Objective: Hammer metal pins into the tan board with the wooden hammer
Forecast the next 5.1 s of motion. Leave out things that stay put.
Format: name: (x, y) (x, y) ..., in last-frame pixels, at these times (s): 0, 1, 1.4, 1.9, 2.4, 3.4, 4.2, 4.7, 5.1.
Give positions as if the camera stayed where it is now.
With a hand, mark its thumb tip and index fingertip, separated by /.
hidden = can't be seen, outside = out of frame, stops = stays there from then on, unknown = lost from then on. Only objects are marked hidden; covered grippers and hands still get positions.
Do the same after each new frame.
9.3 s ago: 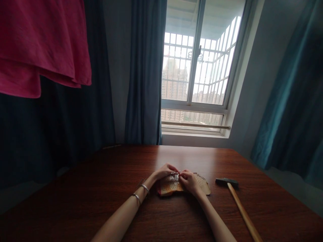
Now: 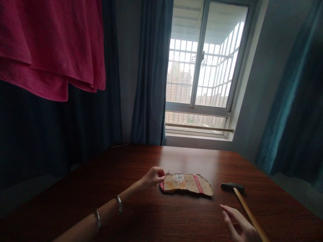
metal pin: (167, 173) (188, 169) (185, 172) (184, 173) (184, 174) stops
left hand: (165, 178)/(164, 179) (180, 172)/(182, 172) (180, 167)/(182, 168) (181, 166)/(180, 169) (183, 171)/(182, 171) (183, 175)/(184, 174) stops
right hand: (225, 216)/(222, 209) (188, 172)/(186, 173) (185, 172)/(183, 173) (185, 174)/(183, 174) (185, 175)/(183, 177) (186, 177)/(184, 178) unknown

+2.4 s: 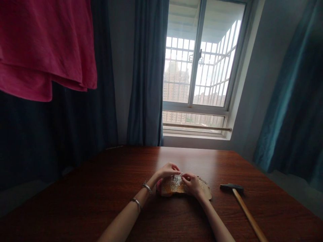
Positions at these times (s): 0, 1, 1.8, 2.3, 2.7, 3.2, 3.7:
wooden-handled hammer: (242, 204) (242, 204) hidden hidden hidden (194, 186) (195, 186)

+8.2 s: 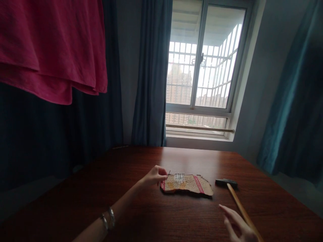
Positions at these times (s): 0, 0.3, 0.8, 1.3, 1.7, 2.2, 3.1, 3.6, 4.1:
metal pin: (169, 173) (185, 189) (186, 188) (185, 172) (185, 175) stops
left hand: (167, 178)/(167, 179) (185, 192)/(184, 193) (186, 190)/(186, 192) (181, 162)/(181, 164) (183, 165)/(184, 169) (184, 166)/(184, 171) (184, 176)/(186, 173) (187, 175)/(186, 175) (186, 174)/(186, 174)
right hand: (218, 213)/(214, 206) (191, 198)/(187, 192) (187, 188)/(185, 186) (187, 171)/(185, 171) (187, 173)/(185, 174) (187, 174)/(184, 174) (187, 175)/(183, 175) (187, 176)/(184, 177) (192, 172)/(190, 172)

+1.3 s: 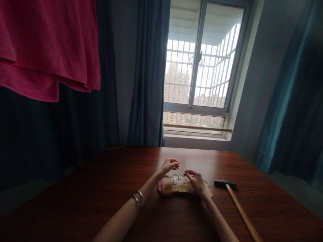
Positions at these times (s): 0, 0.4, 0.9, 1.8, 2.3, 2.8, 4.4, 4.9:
wooden-handled hammer: (236, 202) (236, 202) (236, 202) (236, 202) (236, 202) (236, 202) hidden (211, 186)
left hand: (180, 164)/(180, 165) (182, 166)/(182, 170) (183, 167)/(183, 172) (183, 178)/(184, 175) stops

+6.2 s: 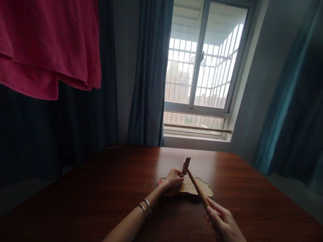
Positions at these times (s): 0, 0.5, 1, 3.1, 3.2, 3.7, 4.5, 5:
wooden-handled hammer: (196, 186) (196, 186) (197, 185) (232, 199) stops
metal pin: (145, 186) (145, 186) (145, 186) hidden hidden (148, 182) (171, 166) (181, 168)
left hand: (183, 179)/(183, 180) (183, 179)/(183, 180) (182, 179)/(183, 180) (148, 185)/(145, 181) (148, 186)/(146, 182) (146, 186)/(147, 181) (171, 164)/(171, 165) (182, 166)/(181, 166)

